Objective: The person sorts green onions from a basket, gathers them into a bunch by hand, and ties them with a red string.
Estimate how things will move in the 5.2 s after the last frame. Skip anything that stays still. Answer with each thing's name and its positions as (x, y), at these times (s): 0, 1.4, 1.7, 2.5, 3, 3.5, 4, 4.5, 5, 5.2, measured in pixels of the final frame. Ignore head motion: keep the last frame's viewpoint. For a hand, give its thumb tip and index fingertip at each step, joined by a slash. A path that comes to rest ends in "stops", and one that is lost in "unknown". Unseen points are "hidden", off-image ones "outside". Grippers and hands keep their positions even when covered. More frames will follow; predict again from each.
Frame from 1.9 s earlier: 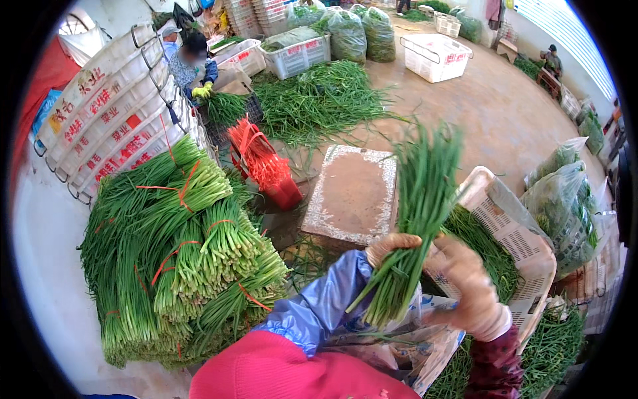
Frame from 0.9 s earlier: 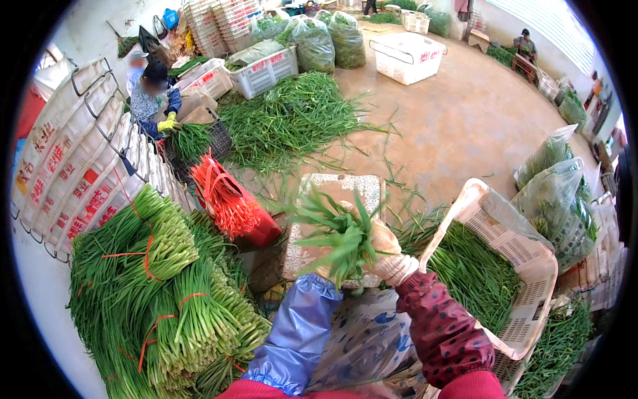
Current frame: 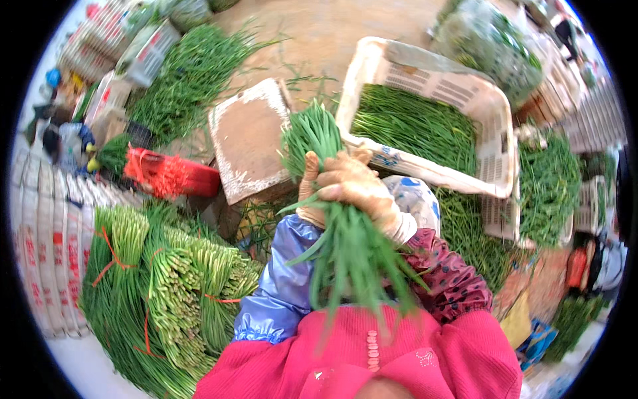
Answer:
bunch of green onions: (337, 199) (363, 228) (365, 230) (365, 240) (372, 246) (370, 253) (381, 250) (388, 256) (395, 250) (392, 252)
left hand: (307, 159)/(353, 149) (348, 265)/(355, 254) (345, 268)/(354, 256) (329, 276)/(345, 257) (334, 281)/(351, 267) (342, 280)/(358, 263) (354, 281)/(368, 267) (358, 278)/(367, 266) (359, 259)/(378, 246) (346, 256)/(383, 234)
right hand: (335, 209)/(327, 192) (433, 239)/(445, 227) (457, 229)/(467, 214) (470, 234)/(472, 222) (440, 229)/(436, 216) (477, 246)/(486, 228) (496, 228)/(489, 220) (454, 248)/(464, 226) (483, 233)/(484, 226) (497, 242)/(502, 234)

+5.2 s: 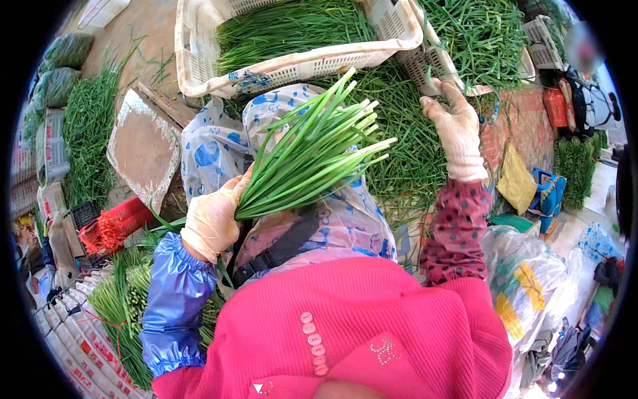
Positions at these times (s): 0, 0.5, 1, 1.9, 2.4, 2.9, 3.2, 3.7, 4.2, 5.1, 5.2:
bunch of green onions: (282, 178) (278, 173) (282, 174) (273, 185) (265, 186) (273, 195) (277, 196) (273, 197) (285, 190) (288, 183) (286, 180)
loose green onion leaf: hidden hidden hidden hidden hidden hidden hidden hidden hidden (388, 140) (425, 104)
left hand: (236, 210)/(256, 166) (226, 196)/(254, 148) (226, 194)/(246, 155) (229, 199)/(259, 171) (255, 169)/(248, 120) (263, 178)/(268, 154) (261, 172)/(270, 159) (255, 169)/(271, 165) (259, 172)/(276, 166) (274, 191)/(268, 173) (270, 194)/(264, 174)
right hand: (426, 99)/(430, 87) (356, 122)/(355, 109) (351, 167)/(353, 146) (412, 134)/(420, 128) (332, 174)/(324, 168) (304, 168)/(291, 156) (291, 168)/(285, 162) (285, 169)/(273, 165) (465, 82)/(462, 76) (464, 85)/(454, 80) (502, 88)/(504, 90)

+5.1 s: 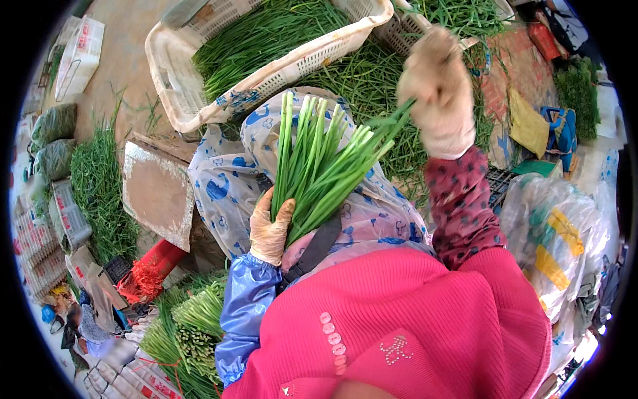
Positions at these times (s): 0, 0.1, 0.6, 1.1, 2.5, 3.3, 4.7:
bunch of green onions: (304, 190) (301, 188) (301, 188) (299, 190) (297, 192) (294, 189) (293, 179)
loose green onion leaf: (389, 124) (416, 75) hidden hidden hidden hidden hidden
left hand: (293, 202)/(283, 185) (289, 206)/(278, 187) (284, 205)/(277, 188) (278, 203)/(276, 187) (273, 214)/(280, 196) (315, 202)/(265, 128) (144, 90)/(126, 60)
right hand: (448, 45)/(436, 43) (487, 37)/(489, 39) (314, 128)/(292, 98) (399, 95)/(396, 82) (386, 188)/(361, 137) (322, 142)/(291, 96) (355, 55)/(337, 56)

